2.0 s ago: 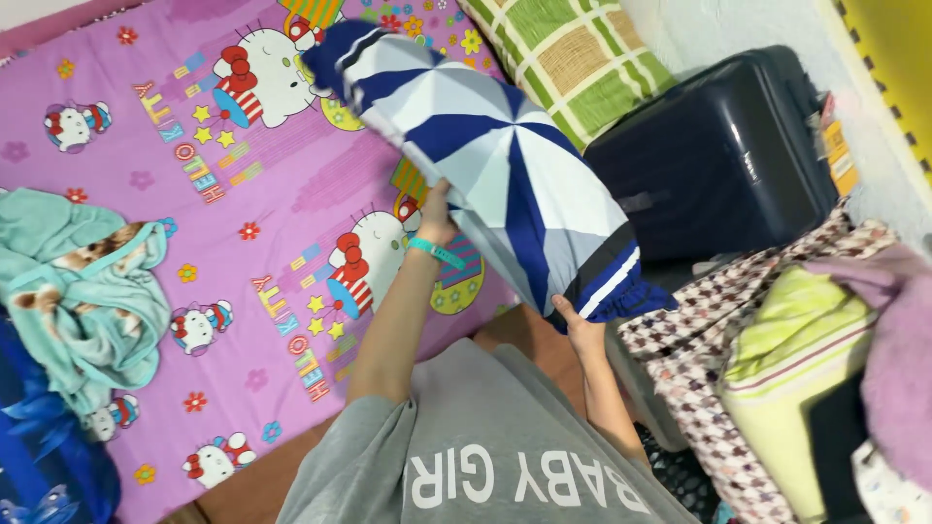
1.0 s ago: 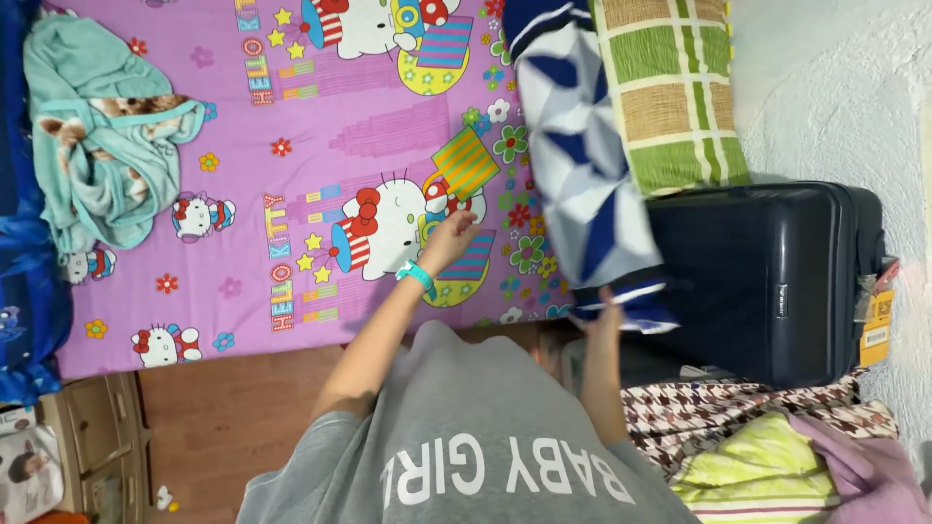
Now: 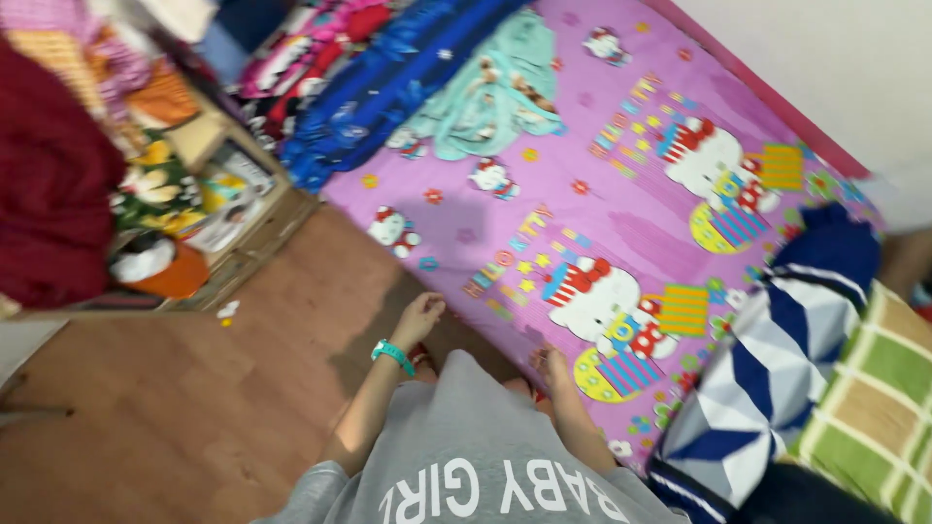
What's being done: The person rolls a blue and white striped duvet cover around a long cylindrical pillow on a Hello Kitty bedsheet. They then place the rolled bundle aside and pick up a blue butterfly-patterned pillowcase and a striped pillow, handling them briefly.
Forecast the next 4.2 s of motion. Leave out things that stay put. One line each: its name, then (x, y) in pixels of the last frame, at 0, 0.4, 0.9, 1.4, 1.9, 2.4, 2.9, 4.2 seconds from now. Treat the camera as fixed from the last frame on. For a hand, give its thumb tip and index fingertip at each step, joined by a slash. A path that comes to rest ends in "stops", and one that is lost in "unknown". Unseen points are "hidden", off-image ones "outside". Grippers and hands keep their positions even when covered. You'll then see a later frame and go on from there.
blue butterfly-patterned bolster: (393, 80) (393, 80) (393, 80) (393, 80) outside outside outside (635, 215)
left hand: (442, 303)/(442, 297) (332, 237)/(333, 231) (317, 143)/(320, 141) outside (308, 33)/(301, 35) (335, 57)/(329, 65) (341, 58)/(356, 77) (612, 180)/(621, 203)
right hand: (541, 321)/(529, 333) (443, 241)/(441, 246) (399, 141)/(402, 144) (354, 69)/(355, 72) (351, 75)/(352, 79) (353, 91)/(360, 100) (372, 60)/(396, 58) (513, 346)/(556, 379)

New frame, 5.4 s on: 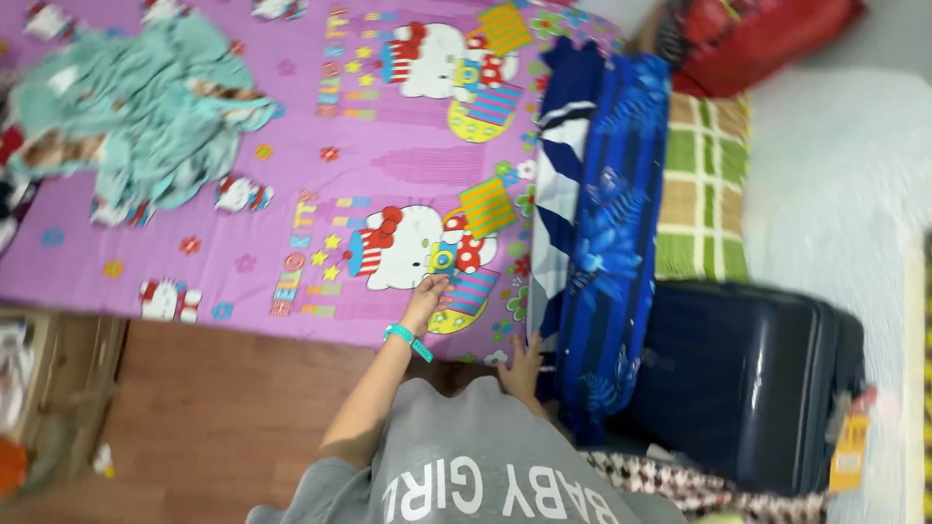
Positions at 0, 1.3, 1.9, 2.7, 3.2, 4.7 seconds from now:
blue plaid pillow: outside outside outside outside outside (106, 277)
left hand: (445, 281)/(449, 279) (7, 296)/(11, 288) outside outside outside outside
right hand: (498, 359)/(515, 329) (159, 273)/(149, 248) (45, 196)/(28, 171) outside outside (217, 312)/(256, 316)

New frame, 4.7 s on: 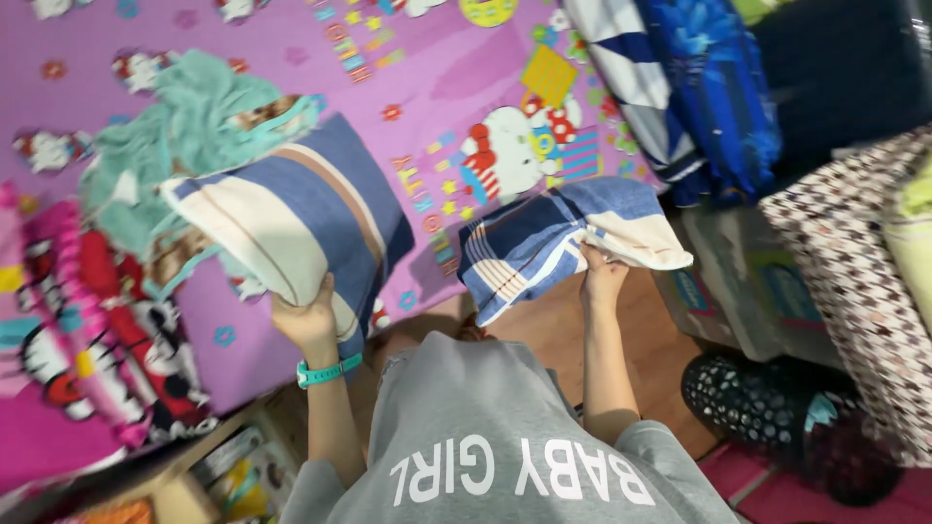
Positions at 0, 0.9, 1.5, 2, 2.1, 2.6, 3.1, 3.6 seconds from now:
blue plaid pillow: (568, 240) (713, 104) outside outside outside outside outside outside
blue, cream and brown striped pillow: (299, 226) (533, 10) outside outside outside outside outside outside
left hand: (330, 273)/(299, 265) (508, 107)/(486, 98) (604, 65)/(580, 60) (617, 73)/(593, 73) (622, 68)/(598, 68) (641, 62)/(615, 66) (668, 47)/(641, 46) outside
right hand: (585, 248)/(616, 227) (702, 156)/(717, 143) (750, 14)/(755, 3) unknown

